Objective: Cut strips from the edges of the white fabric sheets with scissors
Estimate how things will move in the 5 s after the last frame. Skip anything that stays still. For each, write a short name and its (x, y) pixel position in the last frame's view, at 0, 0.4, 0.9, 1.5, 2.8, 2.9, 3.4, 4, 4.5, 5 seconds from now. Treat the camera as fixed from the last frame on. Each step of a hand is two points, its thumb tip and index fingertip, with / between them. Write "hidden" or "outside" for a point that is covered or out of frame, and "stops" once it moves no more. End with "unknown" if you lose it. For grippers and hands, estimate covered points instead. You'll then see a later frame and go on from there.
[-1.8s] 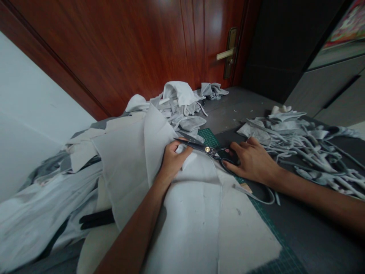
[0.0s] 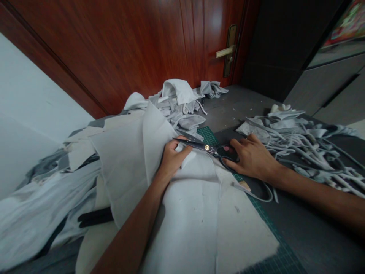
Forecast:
black tailor's scissors: (210, 149) (210, 148) (213, 140) (210, 145) (210, 147) (211, 147) (210, 146) (209, 146) (209, 146) (212, 139)
left hand: (192, 146)/(189, 143) (193, 144)/(191, 139) (188, 140)/(187, 139) (187, 138)/(186, 136) (188, 140)/(187, 137) (188, 140)/(187, 137) (189, 139)/(188, 137) (187, 139)/(187, 134) (186, 139)/(186, 133) (188, 140)/(187, 141)
right hand: (223, 158)/(231, 152) (223, 156)/(231, 152) (223, 152)/(231, 154) (223, 154)/(231, 154) (224, 155)/(230, 152) (224, 155)/(231, 151) (222, 155)/(231, 152) (222, 154)/(232, 152) (222, 154)/(232, 152) (223, 151)/(229, 157)

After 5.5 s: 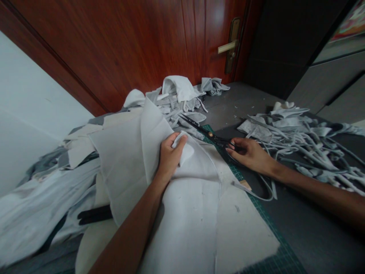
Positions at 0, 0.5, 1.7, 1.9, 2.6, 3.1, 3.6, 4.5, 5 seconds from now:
black tailor's scissors: (214, 137) (210, 144) (211, 144) (211, 144) (210, 145) (210, 144) (211, 145) (212, 140) (211, 144)
left hand: (186, 136)/(185, 139) (185, 136)/(186, 134) (184, 135)/(185, 131) (185, 135)/(185, 132) (185, 135)/(187, 131) (187, 136)/(188, 133) (188, 137)/(189, 132) (187, 137)/(188, 141) (186, 136)/(187, 132)

